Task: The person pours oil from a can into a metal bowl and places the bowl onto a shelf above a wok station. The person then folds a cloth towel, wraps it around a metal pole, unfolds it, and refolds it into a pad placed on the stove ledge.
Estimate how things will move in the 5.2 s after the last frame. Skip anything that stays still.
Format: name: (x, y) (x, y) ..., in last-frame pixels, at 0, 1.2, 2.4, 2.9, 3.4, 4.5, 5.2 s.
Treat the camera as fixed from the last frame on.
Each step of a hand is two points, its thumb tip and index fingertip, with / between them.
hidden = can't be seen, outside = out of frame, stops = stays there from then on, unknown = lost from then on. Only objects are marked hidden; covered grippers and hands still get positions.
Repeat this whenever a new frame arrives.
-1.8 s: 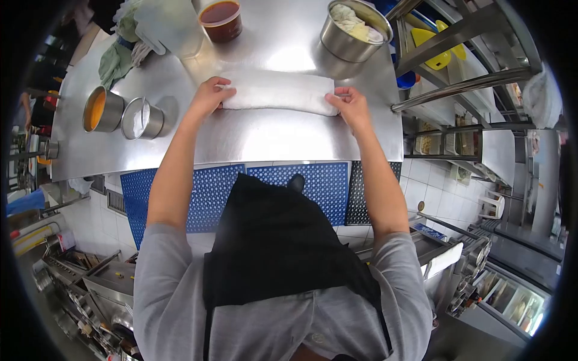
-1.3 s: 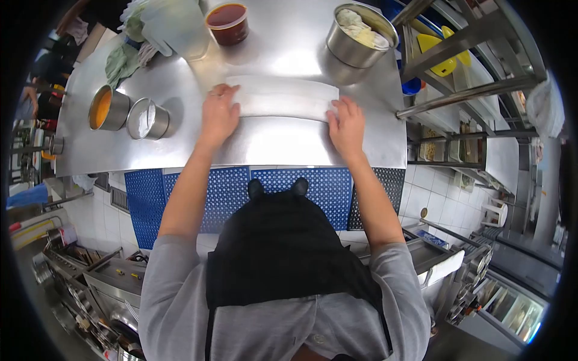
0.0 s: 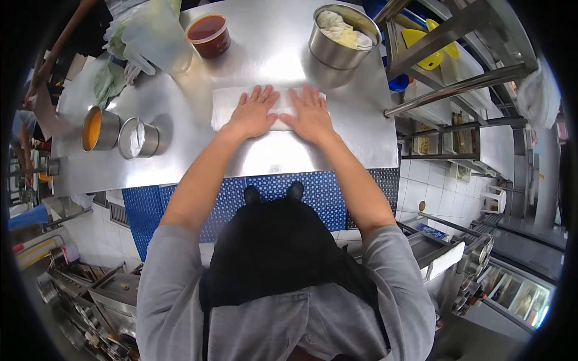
white folded cloth towel: (271, 108) (268, 108) (268, 121) (268, 128) (276, 136) (419, 193) (467, 229)
left hand: (273, 115)/(277, 93) (246, 116)/(238, 93) (266, 122)/(268, 97) (246, 113)/(241, 90) (243, 153)/(237, 124) (404, 170)/(398, 167) (467, 205)/(466, 205)
right hand: (289, 113)/(298, 90) (298, 113)/(306, 92) (278, 111)/(283, 88) (294, 108)/(301, 87) (313, 168)/(313, 146) (440, 214)/(439, 209) (471, 253)/(466, 254)

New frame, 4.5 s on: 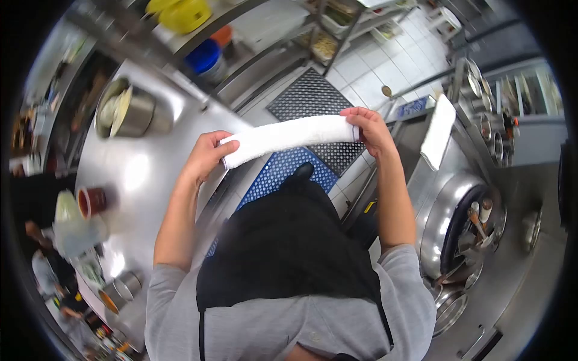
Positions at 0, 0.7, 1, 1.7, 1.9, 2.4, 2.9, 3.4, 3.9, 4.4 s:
white folded cloth towel: (289, 134) (424, 85) (460, 107) (478, 132) (476, 134) (486, 130) (484, 134) (487, 135) (482, 127) (481, 125)
wide white cloth pad: (438, 132) (438, 132) (438, 132) (438, 132) (438, 132) (438, 132) (438, 129) (444, 128) (443, 124) (446, 121)
left hand: (238, 145)/(239, 143) (387, 65)/(389, 65) (437, 84)/(437, 85) (460, 116)/(458, 115) (460, 118)/(460, 115) (468, 115)/(466, 115) (455, 110)/(457, 113) (459, 106)/(460, 108) (459, 103)/(463, 107) (463, 104)/(468, 107)
right hand: (347, 120)/(342, 115) (454, 104)/(451, 109) (484, 133)/(481, 139) (475, 140)/(481, 146) (473, 140)/(480, 150) (467, 124)/(470, 125) (468, 127)/(469, 131) (470, 127)/(472, 129) (462, 113)/(463, 116) (458, 113)/(455, 114)

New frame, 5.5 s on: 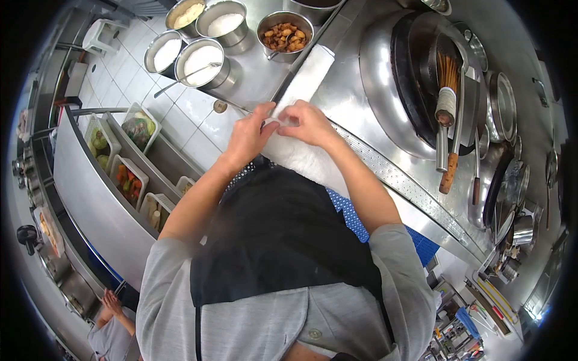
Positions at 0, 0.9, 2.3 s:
white folded cloth towel: (304, 83) (327, 75) (306, 86)
long metal ladle with dark handle: (477, 146) (477, 146) (395, 36)
left hand: (276, 125)/(271, 107) (334, 108)/(336, 75) (314, 137)/(320, 114)
right hand: (281, 129)/(288, 120) (387, 91)/(390, 76) (366, 92)/(389, 73)

